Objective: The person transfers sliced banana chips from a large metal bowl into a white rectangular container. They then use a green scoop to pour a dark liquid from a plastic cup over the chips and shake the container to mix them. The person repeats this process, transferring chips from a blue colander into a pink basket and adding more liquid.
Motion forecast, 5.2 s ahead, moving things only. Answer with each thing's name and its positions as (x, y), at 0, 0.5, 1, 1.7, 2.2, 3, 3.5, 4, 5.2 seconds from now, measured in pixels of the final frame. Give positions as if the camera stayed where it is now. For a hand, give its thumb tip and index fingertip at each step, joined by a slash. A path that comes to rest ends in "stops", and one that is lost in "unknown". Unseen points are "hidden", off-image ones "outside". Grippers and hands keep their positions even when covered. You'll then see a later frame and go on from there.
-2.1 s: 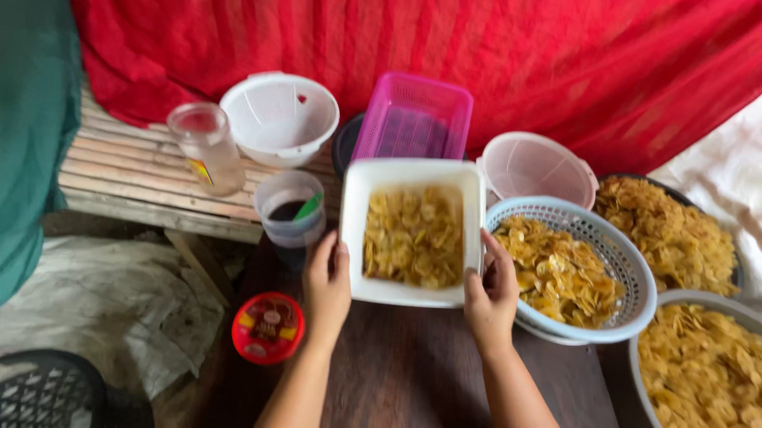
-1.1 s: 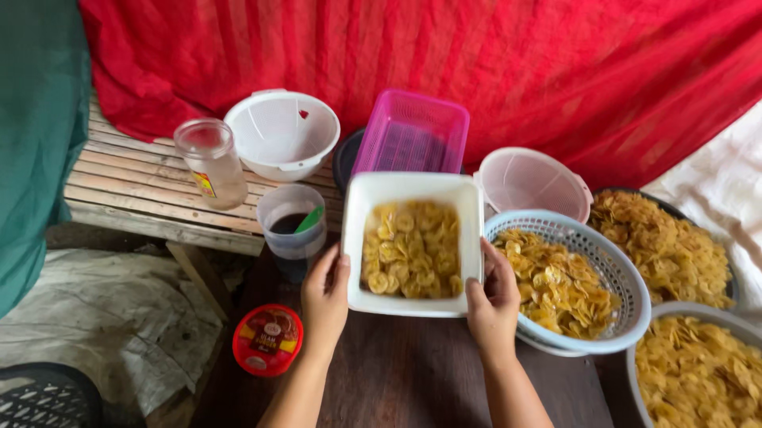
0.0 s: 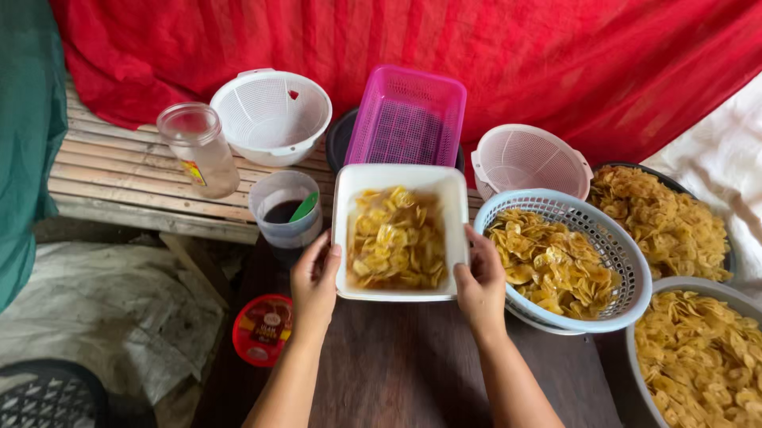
white rectangular container of banana chips: (400, 233) (403, 225) (413, 217) (403, 236) (407, 236) (407, 231) (406, 235) (406, 238) (399, 230)
right hand: (459, 276)/(465, 239) (461, 274)/(468, 236) (467, 264)/(478, 226) (460, 264)/(470, 227) (464, 264)/(473, 225) (466, 263)/(476, 225) (462, 263)/(472, 224) (462, 264)/(470, 226) (456, 271)/(464, 232)

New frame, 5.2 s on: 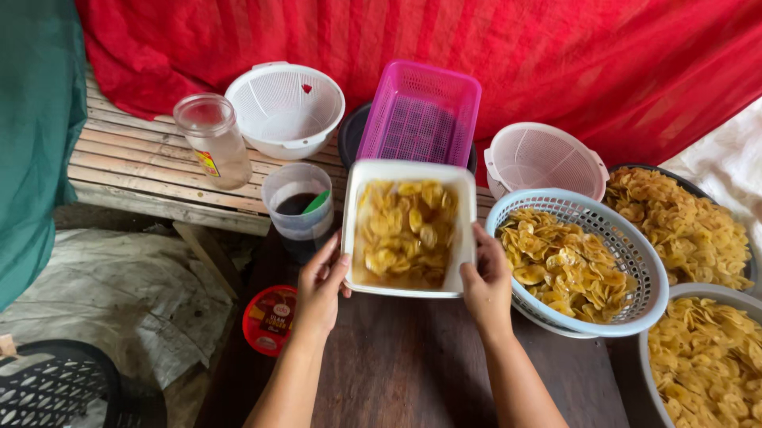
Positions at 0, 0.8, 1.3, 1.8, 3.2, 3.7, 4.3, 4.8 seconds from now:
right hand: (465, 270)/(474, 232) (466, 268)/(475, 229) (471, 264)/(484, 226) (470, 262)/(482, 224) (474, 264)/(487, 226) (472, 261)/(482, 222) stops

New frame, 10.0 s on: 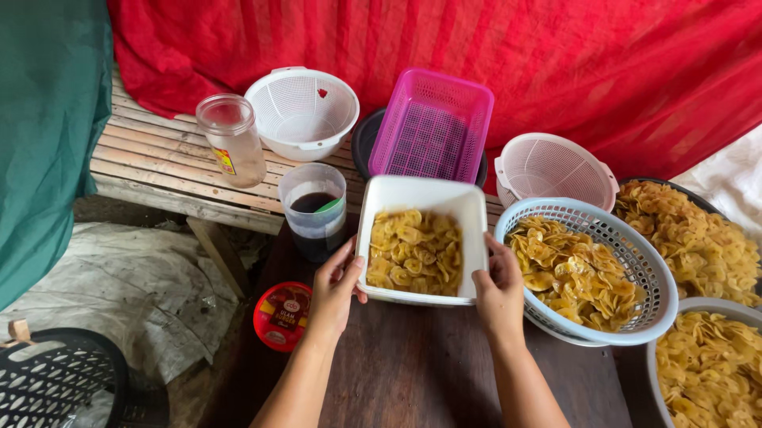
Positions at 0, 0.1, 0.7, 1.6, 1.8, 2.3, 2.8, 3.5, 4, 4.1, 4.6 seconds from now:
white rectangular container of banana chips: (421, 240) (429, 230) (428, 227) (420, 241) (429, 231) (424, 233) (421, 244) (427, 231) (431, 231) (424, 238) (431, 226)

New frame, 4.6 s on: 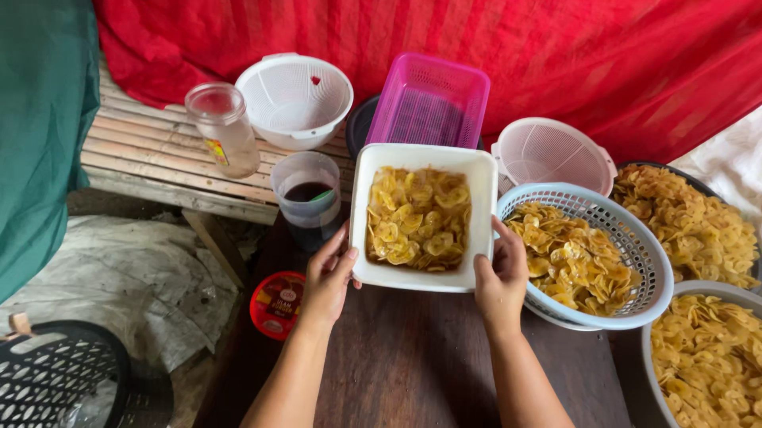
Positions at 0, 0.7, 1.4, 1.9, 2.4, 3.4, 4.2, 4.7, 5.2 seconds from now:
white rectangular container of banana chips: (424, 218) (417, 234) (417, 226) (421, 222) (420, 224) (415, 236) (414, 239) (415, 229) (418, 225)

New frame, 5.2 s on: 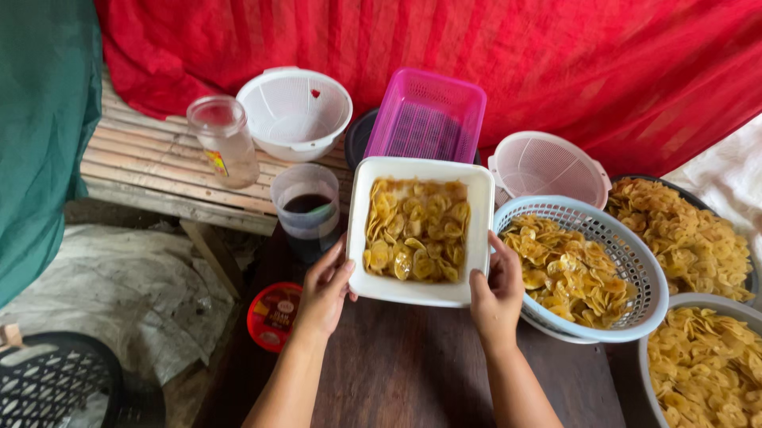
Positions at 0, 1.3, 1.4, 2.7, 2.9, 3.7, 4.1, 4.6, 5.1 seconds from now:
white rectangular container of banana chips: (419, 232) (416, 244) (418, 235) (408, 243) (409, 256) (404, 265) (405, 272) stops
light blue colander of banana chips: (577, 269) (577, 269) (577, 269) (577, 269) (577, 269) (577, 269) (563, 280) (589, 272) (631, 242)
left hand: (354, 265)/(352, 237) (355, 266)/(355, 239) (355, 271)/(354, 242) (344, 272)/(342, 241) (348, 278)/(348, 249) (342, 290)/(340, 263) (348, 286)/(338, 260) (420, 142)/(404, 118) (389, 151)/(369, 143)
right hand: (475, 273)/(488, 235) (471, 275)/(481, 239) (472, 279)/(481, 242) (469, 275)/(480, 236) (467, 292)/(475, 255) (536, 284)/(537, 266) (628, 290)/(646, 287) (679, 263)/(688, 247) (733, 226)/(748, 206)

